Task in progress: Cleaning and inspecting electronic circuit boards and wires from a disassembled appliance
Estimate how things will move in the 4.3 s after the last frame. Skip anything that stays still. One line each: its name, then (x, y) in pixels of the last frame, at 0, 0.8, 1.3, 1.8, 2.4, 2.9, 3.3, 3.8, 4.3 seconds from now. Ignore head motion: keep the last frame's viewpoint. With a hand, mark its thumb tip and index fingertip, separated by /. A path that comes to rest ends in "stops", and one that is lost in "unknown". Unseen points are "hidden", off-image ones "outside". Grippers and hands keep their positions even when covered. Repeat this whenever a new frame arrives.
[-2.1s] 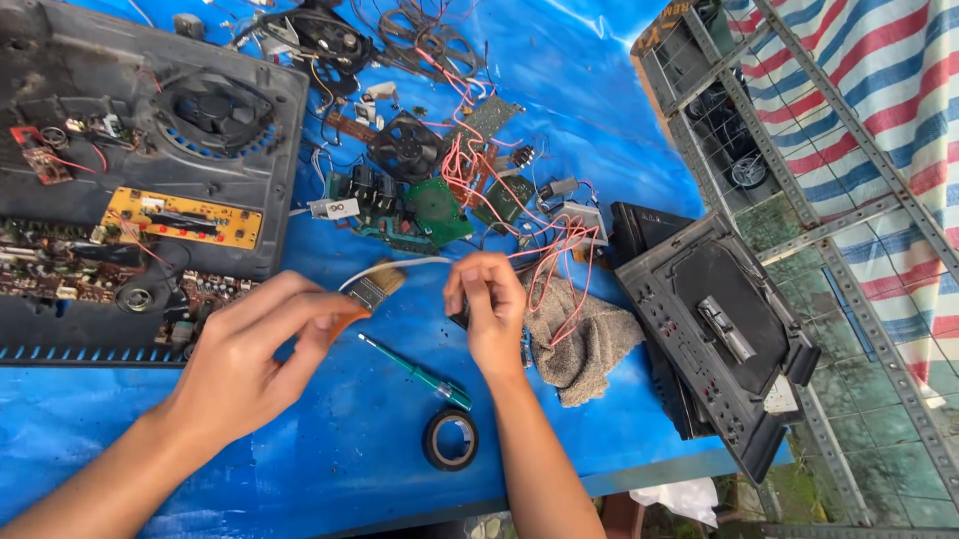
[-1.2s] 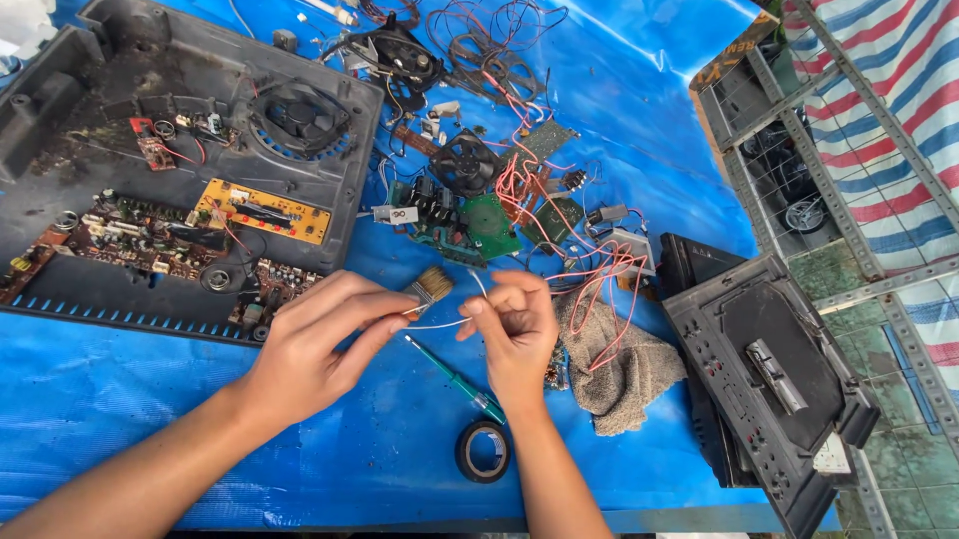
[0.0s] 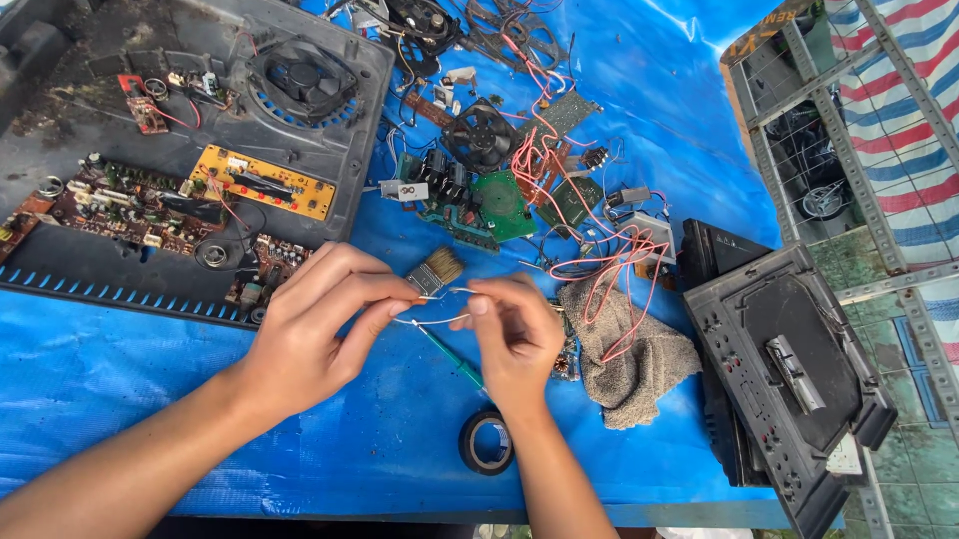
short white wire: (435, 322) (434, 321) (417, 339) (417, 335) (414, 336) (392, 355) (402, 373) (414, 379) (413, 367)
left hand: (404, 291)/(421, 293) (405, 297)/(422, 298) (402, 294)/(418, 296) (401, 292)/(416, 295) (404, 296)/(418, 296) (395, 288)/(416, 290) (410, 301)/(420, 304) (419, 320)/(432, 305) (411, 317)/(420, 324)
right hand: (480, 294)/(470, 283) (484, 290)/(477, 277) (463, 305)/(456, 295) (472, 304)/(466, 297) (467, 299)/(465, 291) (443, 318)/(445, 310) (445, 316)/(441, 313) (439, 316)/(435, 313) (431, 321)/(428, 323)

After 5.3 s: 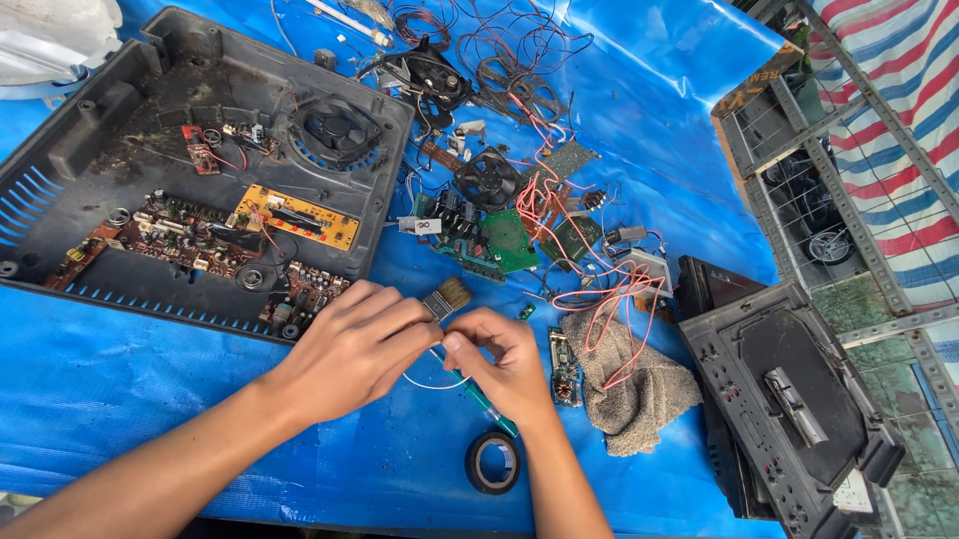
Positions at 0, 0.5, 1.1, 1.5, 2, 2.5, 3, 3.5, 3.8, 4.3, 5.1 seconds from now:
short white wire: (433, 388) (432, 382) (442, 346) (452, 338) (459, 340) (487, 312) (443, 314) (462, 304) (463, 329) (474, 350) (477, 362)
left hand: (430, 331)/(425, 346) (428, 329)/(426, 343) (417, 312)/(420, 310) (416, 308)/(415, 309) (424, 321)/(424, 320) (415, 307)/(412, 305) (426, 324)/(436, 320) (438, 352)/(454, 329) (438, 358)/(456, 330) (445, 356)/(445, 366) (453, 369)/(452, 379)
right hand: (448, 335)/(443, 343) (448, 330)/(443, 342) (476, 324)/(471, 326) (490, 315)/(488, 325) (506, 316)/(503, 336) (462, 363)/(442, 356) (442, 324)/(428, 306) (433, 323)/(421, 276) (433, 327)/(434, 283) (452, 339)/(491, 266) (456, 354)/(456, 265)

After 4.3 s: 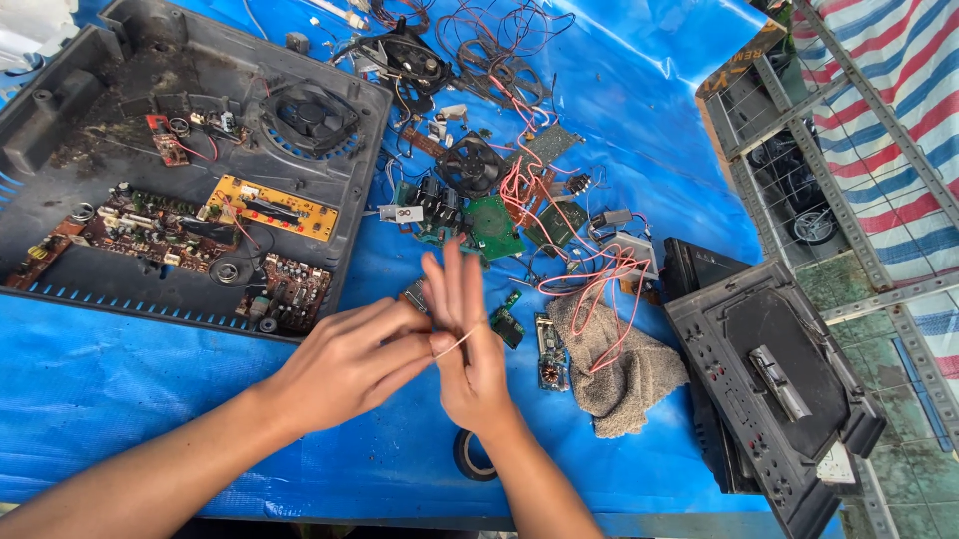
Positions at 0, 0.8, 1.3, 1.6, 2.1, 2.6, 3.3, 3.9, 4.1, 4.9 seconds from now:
short white wire: (458, 340) (462, 351) (486, 388) (502, 412) (433, 303) (431, 300) (421, 323) (414, 335) (413, 336) (386, 350)
left hand: (429, 347)/(430, 356) (438, 359)/(437, 369) (438, 362)/(433, 373) (434, 365)/(436, 373) (401, 300)/(401, 296) (388, 280)/(397, 272) (390, 287)/(394, 266) (407, 295)/(409, 280) (405, 298)/(411, 287) (404, 296)/(417, 295)
right hand: (436, 329)/(474, 254) (440, 344)/(439, 254) (432, 409)/(462, 246) (445, 414)/(462, 239) (450, 312)/(440, 286) (495, 291)/(479, 288) (482, 293)/(487, 274) (458, 303)/(456, 290) (455, 303)/(456, 294) (432, 323)/(433, 314)

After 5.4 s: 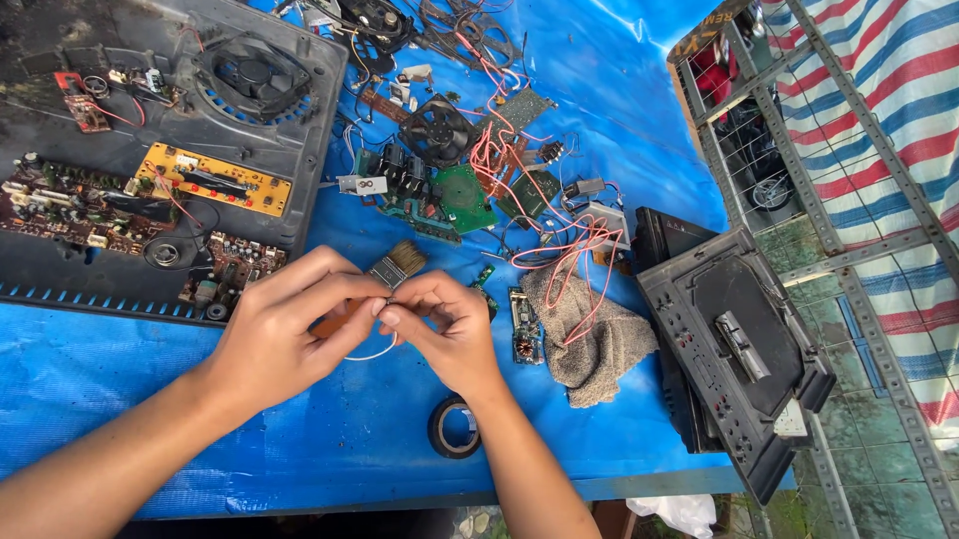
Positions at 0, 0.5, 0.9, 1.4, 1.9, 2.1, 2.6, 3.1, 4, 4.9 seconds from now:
short white wire: (366, 356) (379, 365) (375, 360) (379, 362) (376, 347) (378, 345) (379, 336) (422, 296) (376, 335) (413, 313)
left hand: (375, 295)/(384, 300) (379, 300)/(397, 307) (381, 303)/(401, 304) (383, 306)/(401, 309) (377, 297)/(385, 298) (372, 296)/(371, 304) (379, 299)/(376, 298) (377, 291)/(379, 293) (350, 283)/(339, 282) (381, 300)/(370, 317)
right hand: (384, 312)/(389, 301) (408, 299)/(397, 309) (406, 304)/(399, 316) (404, 304)/(401, 316) (408, 308)/(399, 308) (406, 306)/(398, 304) (408, 294)/(403, 287) (406, 293)/(401, 289) (412, 314)/(405, 293) (435, 267)/(432, 271)

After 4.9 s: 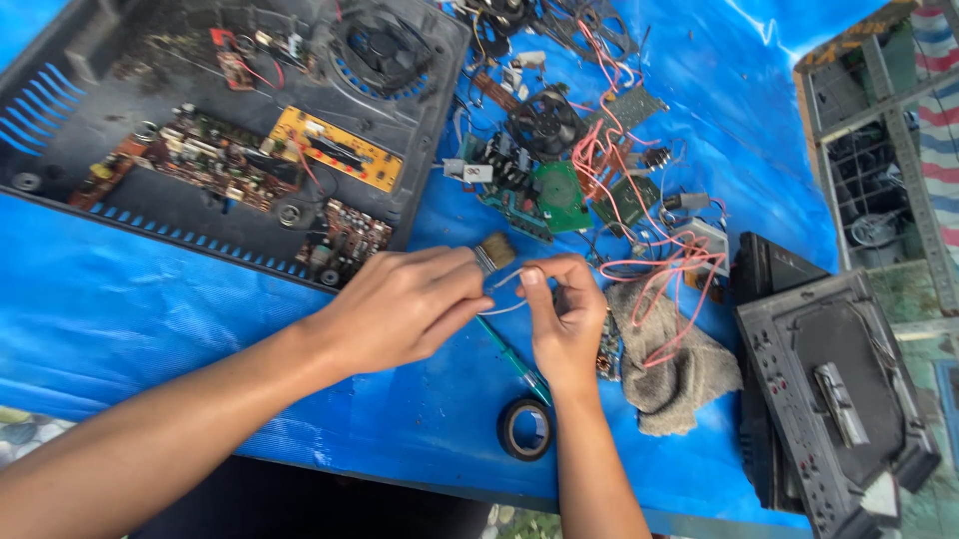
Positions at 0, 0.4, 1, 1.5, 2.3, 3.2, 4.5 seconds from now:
short white wire: (505, 310) (533, 293) (435, 219) (276, 207) (316, 161) (283, 194) (268, 139)
left hand: (484, 294)/(471, 308) (483, 299)/(464, 308) (404, 142)/(397, 146) (189, 110)/(213, 94) (271, 116)/(256, 103) (251, 119)/(239, 112) (244, 154)/(231, 145)
right hand: (529, 267)/(524, 269) (611, 255)/(612, 254) (534, 253)/(536, 227) (386, 197)/(382, 189) (360, 211)/(355, 204) (368, 228)/(369, 222) (272, 141)/(260, 134)

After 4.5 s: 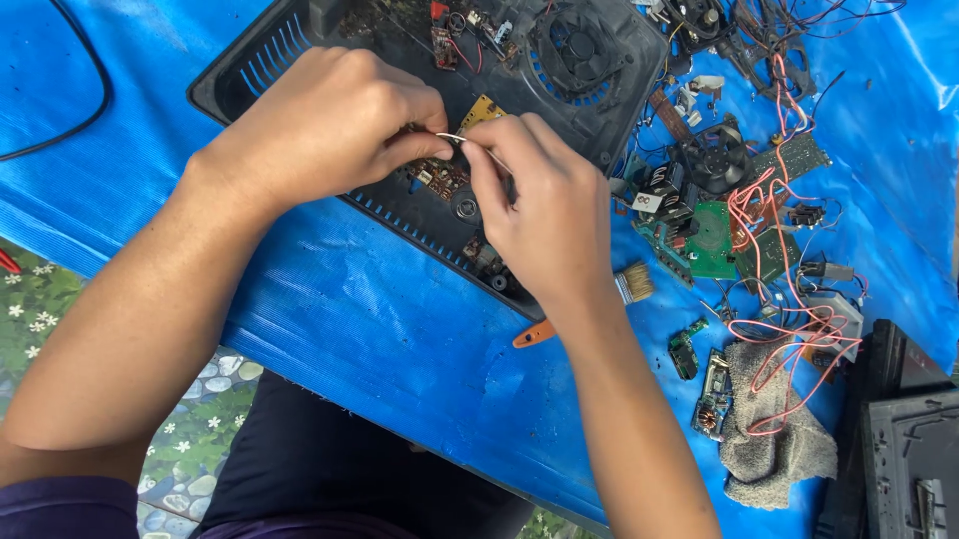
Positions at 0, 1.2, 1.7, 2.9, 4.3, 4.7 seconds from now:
short white wire: (466, 142) (487, 150) (484, 142) (447, 159) (491, 186) (500, 190)
left hand: (430, 146)/(421, 134) (458, 149)/(438, 152) (459, 159)/(439, 153) (429, 58)/(374, 87) (410, 138)/(421, 133) (422, 168)/(431, 163)
right hand: (478, 149)/(474, 142) (495, 155)/(486, 157) (503, 139)/(493, 147) (426, 162)/(431, 163) (550, 184)/(553, 166) (543, 231)/(547, 205)

